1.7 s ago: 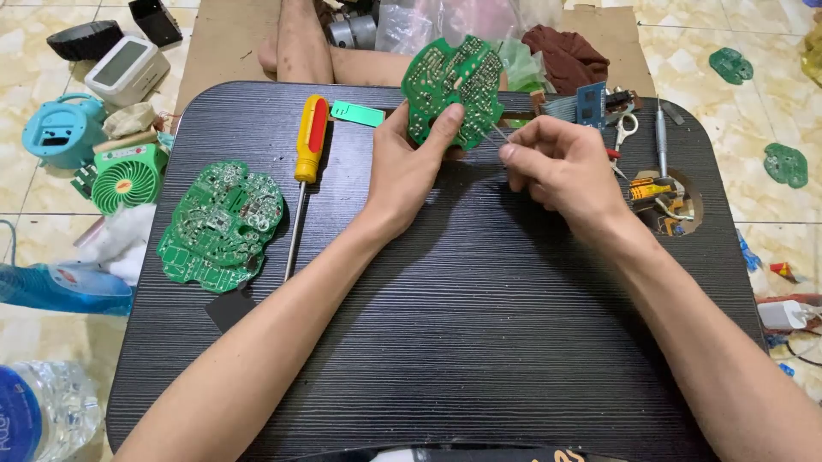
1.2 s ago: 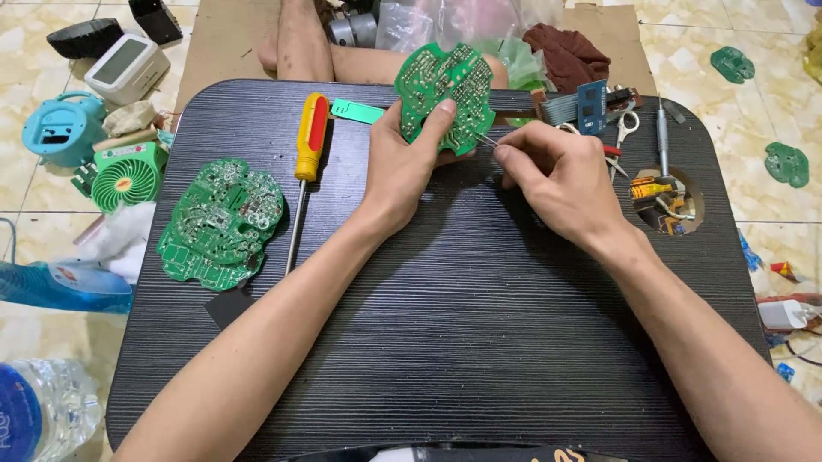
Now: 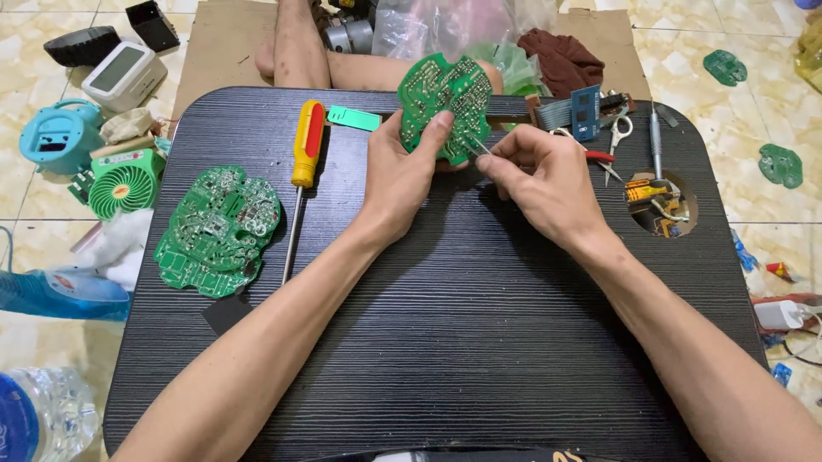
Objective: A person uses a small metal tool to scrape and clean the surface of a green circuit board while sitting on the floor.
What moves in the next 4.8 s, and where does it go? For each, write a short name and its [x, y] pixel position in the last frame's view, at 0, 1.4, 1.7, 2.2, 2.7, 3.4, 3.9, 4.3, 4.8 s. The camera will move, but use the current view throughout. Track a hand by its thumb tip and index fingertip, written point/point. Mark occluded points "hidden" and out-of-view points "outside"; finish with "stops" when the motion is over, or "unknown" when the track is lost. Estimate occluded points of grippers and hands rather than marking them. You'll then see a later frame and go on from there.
green circuit board: [444, 107] [429, 107] [428, 108] [432, 105] [430, 109] [432, 104] [428, 104] [429, 108] [421, 100]
metal tweezers: [487, 153] [468, 147] [465, 147] [468, 144] [464, 153] [471, 141] [470, 145] [473, 140] [484, 137]
left hand: [444, 112]/[448, 114] [432, 110]/[430, 109] [436, 110]/[432, 108] [443, 109]/[434, 109] [441, 112]/[436, 114] [443, 105]/[441, 109] [440, 106]/[434, 111] [437, 108]/[435, 111] [423, 102]/[424, 102]
right hand: [483, 162]/[484, 168] [469, 149]/[470, 155] [468, 152]/[468, 160] [469, 147]/[480, 153] [466, 159]/[473, 173] [477, 142]/[479, 152] [471, 150]/[480, 159] [476, 145]/[482, 155] [481, 143]/[488, 150]

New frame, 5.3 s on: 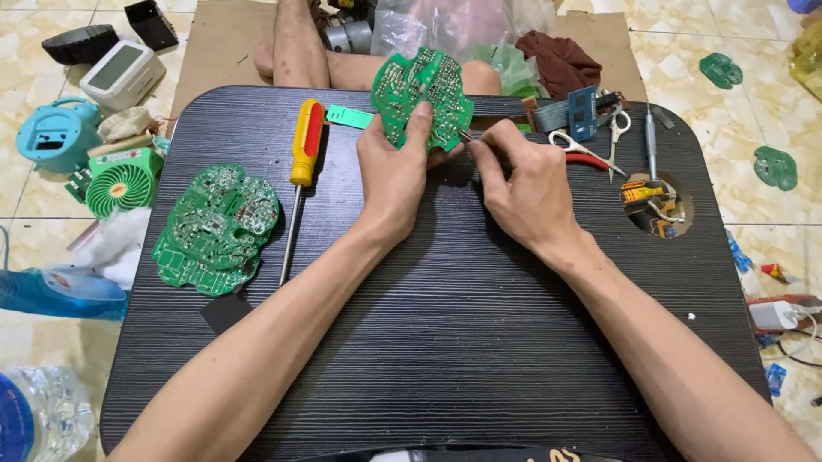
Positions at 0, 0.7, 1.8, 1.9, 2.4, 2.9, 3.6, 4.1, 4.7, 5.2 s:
metal tweezers: [469, 139] [465, 142] [469, 148] [469, 149] [461, 151] [463, 145] [513, 142] [496, 137] [494, 182] [495, 166]
left hand: [418, 104]/[419, 108] [419, 105]/[419, 111] [442, 107]/[440, 135] [443, 107]/[441, 134] [433, 108]/[433, 132] [434, 108]/[434, 133] [442, 107]/[435, 128] [440, 106]/[427, 107] [441, 101]/[422, 105] [444, 105]/[435, 115]
right hand: [475, 144]/[478, 155] [470, 148]/[478, 164] [472, 151]/[477, 163] [471, 152]/[479, 166] [465, 158]/[474, 179] [463, 151]/[476, 172] [508, 151]/[520, 159] [485, 147]/[480, 116] [484, 141]/[482, 145] [483, 146]/[483, 142]

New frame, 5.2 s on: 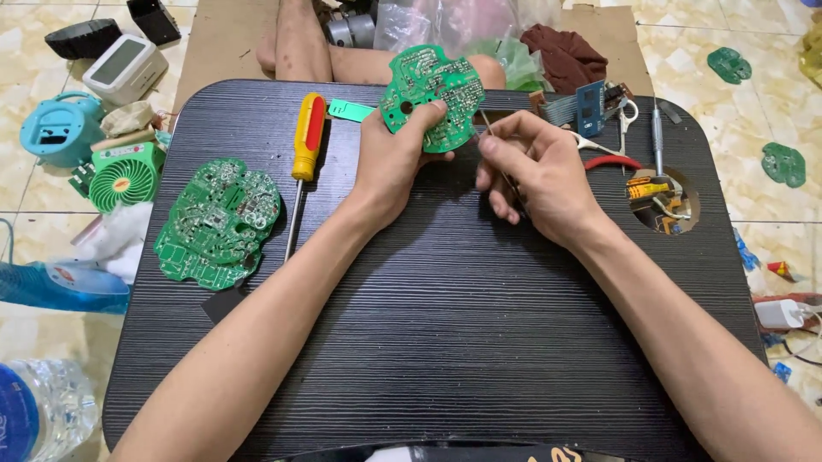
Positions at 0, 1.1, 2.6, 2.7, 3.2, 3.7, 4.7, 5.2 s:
green circuit board: [432, 98] [441, 100] [438, 98] [440, 90] [442, 81] stops
metal tweezers: [500, 160] [499, 153] [507, 147] [505, 144] [495, 145] [490, 149] [478, 131] [475, 131]
left hand: [448, 98]/[438, 109] [457, 98]/[447, 112] [474, 124]/[457, 112] [471, 115]/[449, 121] [445, 98]/[451, 114] stops
right hand: [487, 140]/[487, 136] [488, 139]/[489, 138] [499, 125]/[501, 128] [498, 128]/[499, 131] [489, 137]/[491, 136] [483, 144]/[488, 145] [481, 135]/[478, 136] [479, 137]/[486, 138]

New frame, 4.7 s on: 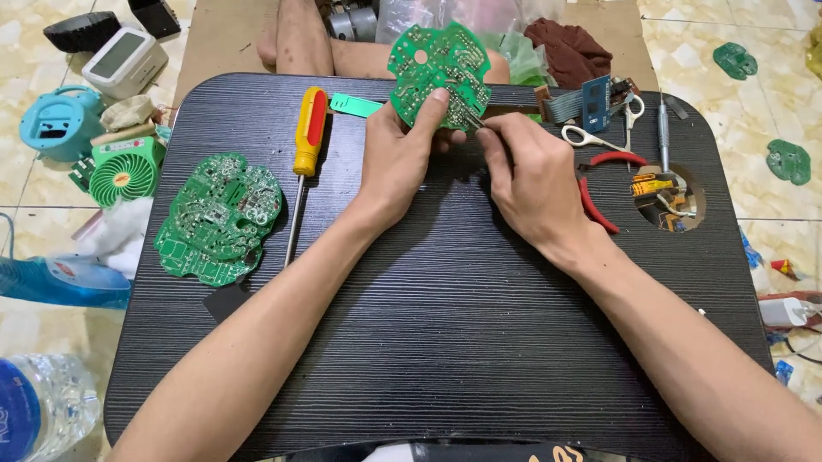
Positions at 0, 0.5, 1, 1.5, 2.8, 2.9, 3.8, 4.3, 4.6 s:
metal tweezers: [479, 124] [476, 125] [472, 122] [468, 135] [475, 119] [474, 121] [473, 128] [463, 132] [472, 120]
right hand: [482, 129]/[479, 130] [480, 131]/[487, 132] [478, 127]/[482, 131] [469, 139]/[476, 141] [476, 128]/[483, 137] [475, 127]/[479, 137] [472, 133]/[479, 139] [464, 135]/[473, 150] [477, 122]/[482, 135]

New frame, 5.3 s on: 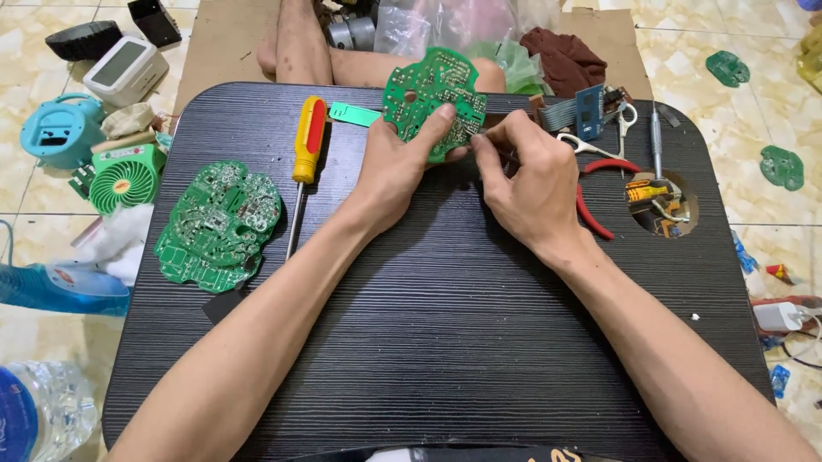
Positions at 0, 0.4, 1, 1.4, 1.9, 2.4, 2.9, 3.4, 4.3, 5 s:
left hand: [453, 103]/[447, 108] [449, 101]/[443, 117] [445, 99]/[431, 116] [449, 103]/[442, 112] [451, 104]/[449, 112] [442, 106]/[438, 111] [448, 104]/[446, 111] [446, 105]/[445, 115] [469, 112]/[457, 114] [462, 109]/[457, 119]

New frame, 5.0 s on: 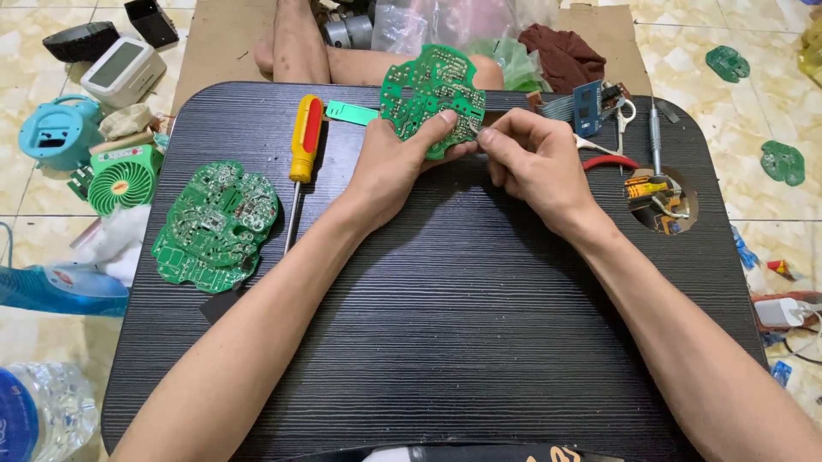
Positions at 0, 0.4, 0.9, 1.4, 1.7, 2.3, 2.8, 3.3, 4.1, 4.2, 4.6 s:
left hand: [459, 105]/[454, 116] [461, 102]/[456, 116] [459, 103]/[456, 116] [460, 101]/[452, 120] [457, 101]/[449, 118] [469, 117]/[458, 124] [476, 127]/[456, 128] stops

